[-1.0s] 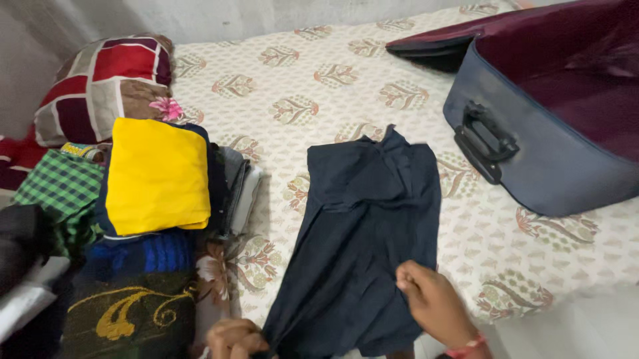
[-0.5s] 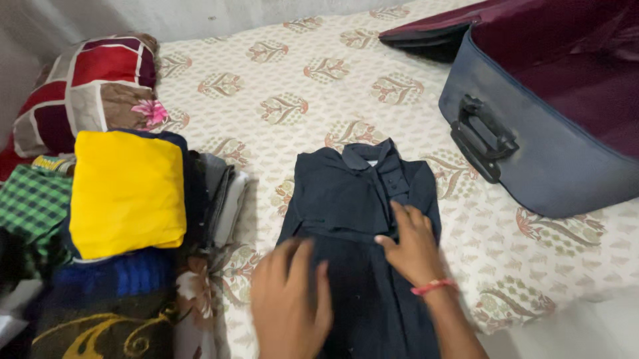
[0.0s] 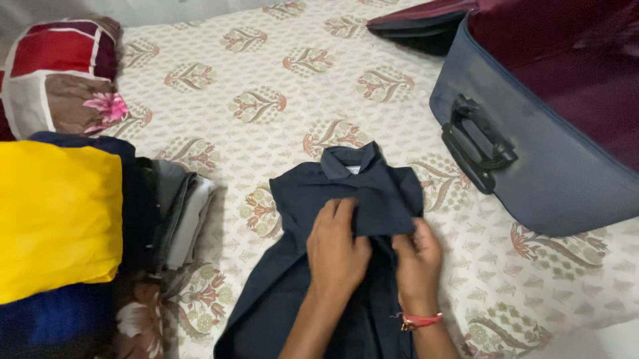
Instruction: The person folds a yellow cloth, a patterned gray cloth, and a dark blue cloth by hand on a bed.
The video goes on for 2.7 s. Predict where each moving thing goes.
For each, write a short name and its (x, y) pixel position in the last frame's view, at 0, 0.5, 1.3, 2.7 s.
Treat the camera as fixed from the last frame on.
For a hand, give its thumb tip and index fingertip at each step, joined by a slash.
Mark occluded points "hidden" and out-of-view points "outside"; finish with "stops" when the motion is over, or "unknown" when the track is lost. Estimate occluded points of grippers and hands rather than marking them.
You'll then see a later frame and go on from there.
dark blue collared shirt: (339, 254) (376, 254) (343, 257) (356, 271)
left hand: (355, 235)/(354, 202) (354, 253)/(361, 206) (323, 275)/(319, 246) (337, 298)/(341, 295)
right hand: (393, 234)/(394, 220) (513, 259)/(504, 229) (415, 239)/(415, 212) (359, 299)/(361, 305)

